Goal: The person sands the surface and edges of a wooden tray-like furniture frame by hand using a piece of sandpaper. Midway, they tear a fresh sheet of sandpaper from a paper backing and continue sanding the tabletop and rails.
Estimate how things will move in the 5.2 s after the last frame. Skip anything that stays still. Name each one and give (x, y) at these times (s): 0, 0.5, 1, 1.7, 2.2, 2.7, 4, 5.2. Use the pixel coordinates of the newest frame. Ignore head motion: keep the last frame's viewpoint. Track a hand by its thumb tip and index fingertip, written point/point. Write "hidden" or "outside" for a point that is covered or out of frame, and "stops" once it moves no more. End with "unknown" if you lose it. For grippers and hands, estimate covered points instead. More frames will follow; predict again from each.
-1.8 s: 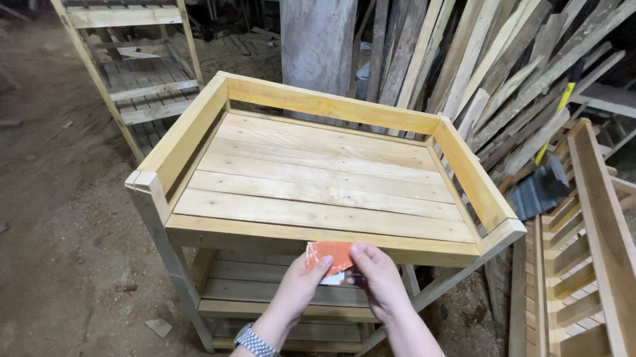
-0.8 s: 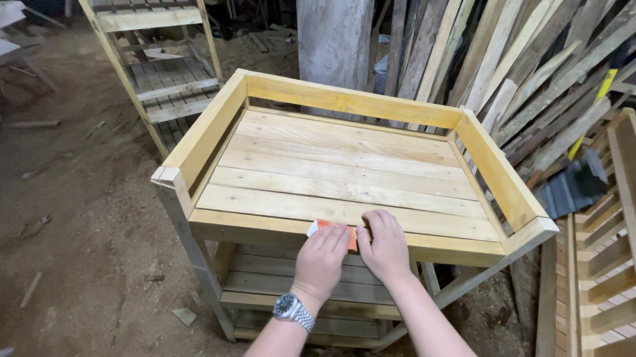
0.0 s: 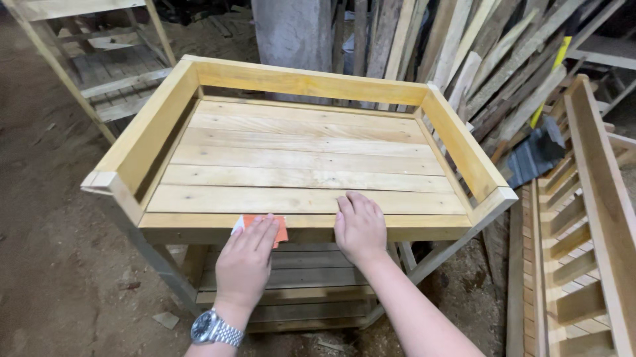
small worn orange sandpaper scrap: (261, 229) (267, 231) (280, 234) (276, 221) (300, 231) (327, 234) (399, 314) (447, 341)
left hand: (267, 243)/(275, 221) (267, 252)/(281, 224) (278, 256)/(292, 228) (279, 236)/(292, 217) (302, 248)/(315, 227) (330, 249)/(340, 232) (394, 317)/(402, 310) (443, 319)/(458, 324)
right hand: (339, 214)/(341, 199) (338, 217)/(341, 200) (344, 217)/(346, 200) (380, 218)/(381, 207) (386, 242)/(393, 226) (400, 271)/(410, 253) outside/(550, 353) outside

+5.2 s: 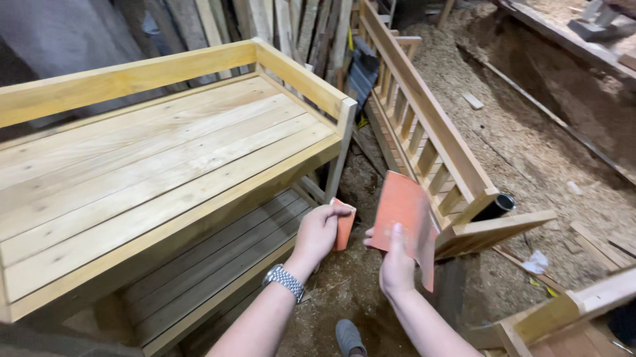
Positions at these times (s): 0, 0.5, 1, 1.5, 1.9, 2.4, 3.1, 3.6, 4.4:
small worn orange sandpaper scrap: (343, 224) (255, 208) (147, 199) (113, 197) (84, 195) stops
orange sandpaper sheet with printed backing: (404, 220) (281, 184) (206, 144) (192, 155) (189, 138) (213, 163) (215, 172) (212, 169) (214, 165)
left hand: (336, 213)/(346, 210) (258, 179)/(263, 181) (160, 178)/(172, 175) (114, 164)/(87, 158) (172, 145)/(175, 149) (180, 154)/(183, 148) (202, 177)/(196, 159) (198, 177)/(196, 166) (192, 154)/(196, 160)
right hand: (400, 227)/(379, 228) (299, 201)/(293, 187) (275, 148)/(266, 141) (247, 139)/(238, 129) (251, 133)/(241, 128) (251, 154)/(240, 145) (252, 163)/(236, 149) (246, 148)/(238, 156) (252, 148)/(241, 152)

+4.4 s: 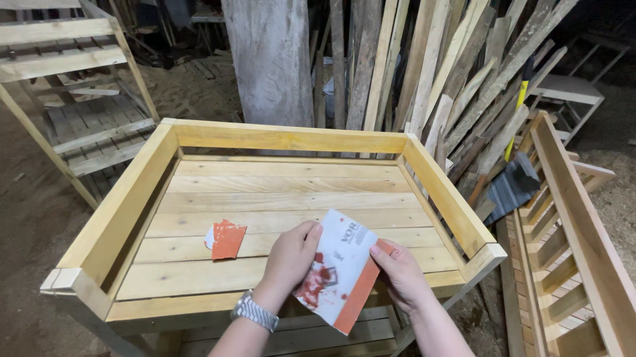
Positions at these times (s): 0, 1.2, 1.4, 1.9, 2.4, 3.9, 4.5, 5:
small worn orange sandpaper scrap: (226, 240) (226, 240) (226, 240) (226, 240) (226, 240) (230, 230) (345, 248) (497, 332)
orange sandpaper sheet with printed backing: (338, 270) (335, 262) (336, 270) (331, 275) (335, 282) (241, 277) (313, 299) outside
torn orange sandpaper half: hidden hidden hidden hidden hidden (353, 275) (376, 266) (447, 341)
left hand: (318, 229)/(318, 232) (309, 227)/(312, 210) (319, 221)/(325, 195) (327, 230)/(326, 234) (330, 235)/(323, 240) (231, 225)/(207, 222) (331, 235)/(330, 234) (474, 313)/(462, 314)
right hand: (375, 247)/(361, 244) (345, 225)/(349, 226) (336, 227)/(341, 229) (334, 233)/(335, 234) (337, 236)/(341, 240) (351, 219)/(354, 221) (414, 247)/(403, 235) (517, 341)/(520, 325)

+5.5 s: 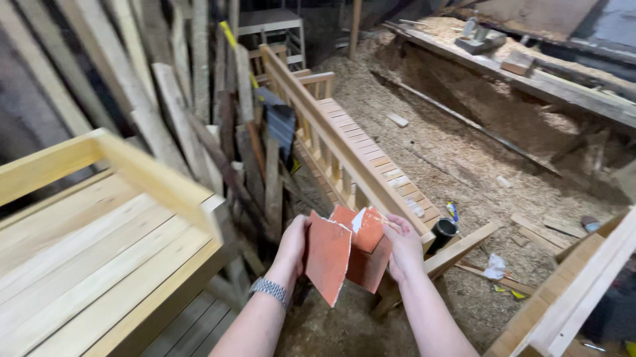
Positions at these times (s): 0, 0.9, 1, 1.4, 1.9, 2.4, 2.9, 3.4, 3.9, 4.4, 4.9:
orange sandpaper sheet with printed backing: (327, 257) (368, 203) (363, 200) (329, 193) (208, 239) (162, 287) (163, 286) (122, 284) (102, 308) (97, 321) (143, 272)
torn orange sandpaper half: (367, 264) (400, 205) (407, 220) (393, 207) stops
left hand: (312, 219)/(321, 226) (343, 202)/(345, 202) (338, 200)/(340, 200) (305, 206)/(306, 199) (132, 270)/(155, 262) outside outside (96, 318)/(101, 300) (78, 327)/(95, 315) (38, 342)/(24, 342) (76, 307)/(92, 306)
right hand: (384, 224)/(386, 213) (415, 184)/(409, 184) (400, 186)/(383, 186) (341, 186)/(330, 181) (217, 243)/(198, 214) outside/(60, 326) (176, 311)/(146, 277) (134, 268)/(122, 269) (96, 351)/(103, 269) (130, 315)/(130, 305) (151, 269)/(149, 256)

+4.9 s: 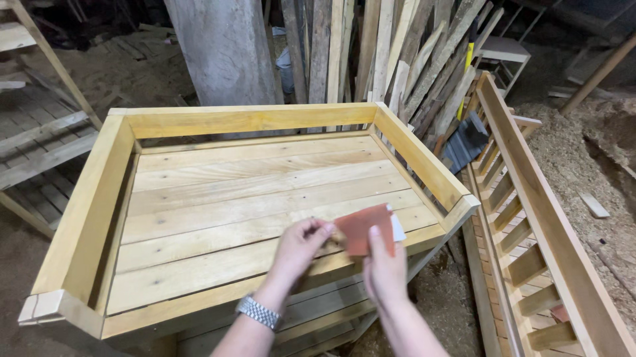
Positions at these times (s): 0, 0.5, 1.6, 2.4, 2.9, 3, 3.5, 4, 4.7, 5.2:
orange sandpaper sheet with printed backing: (368, 230) (321, 259) (393, 230) (360, 251) (385, 243) (339, 254) (317, 254) (330, 250) (428, 222) (433, 243)
left hand: (330, 228)/(332, 232) (299, 292)/(289, 219) (297, 291)/(287, 214) (296, 290)/(287, 215) (297, 289)/(290, 213) (299, 284)/(293, 210) (299, 287)/(288, 212) (301, 292)/(303, 232) (301, 291)/(313, 248) (302, 290)/(312, 247)
right hand: (378, 232)/(373, 220) (309, 269)/(305, 256) (381, 229)/(370, 220) (347, 257)/(337, 247) (360, 236)/(360, 226) (319, 263)/(313, 249) (297, 266)/(298, 248) (317, 262)/(315, 248) (412, 215)/(412, 206) (417, 242)/(407, 230)

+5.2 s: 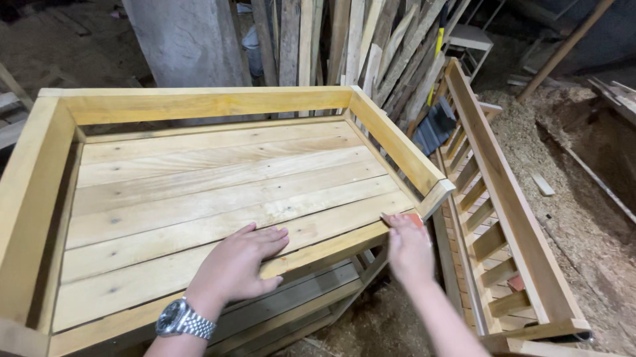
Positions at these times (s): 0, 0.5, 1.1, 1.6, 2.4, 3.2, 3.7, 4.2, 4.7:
orange sandpaper sheet with printed backing: (405, 224) (402, 234) (343, 252) (344, 249) (368, 247) (346, 247) (315, 252) (281, 257) (326, 236)
left hand: (279, 278)/(288, 235) (278, 278)/(287, 235) (276, 281)/(286, 237) (277, 278)/(286, 233) (276, 277)/(285, 234) (276, 278)/(284, 235) (257, 280)/(251, 234) (225, 289)/(208, 229) (225, 286)/(204, 229)
right hand: (391, 225)/(381, 213) (381, 228)/(373, 220) (332, 265)/(324, 249) (339, 268)/(328, 252) (364, 243)/(361, 228) (330, 251)/(324, 246) (297, 259)/(290, 243) (267, 275)/(262, 247) (310, 240)/(307, 228)

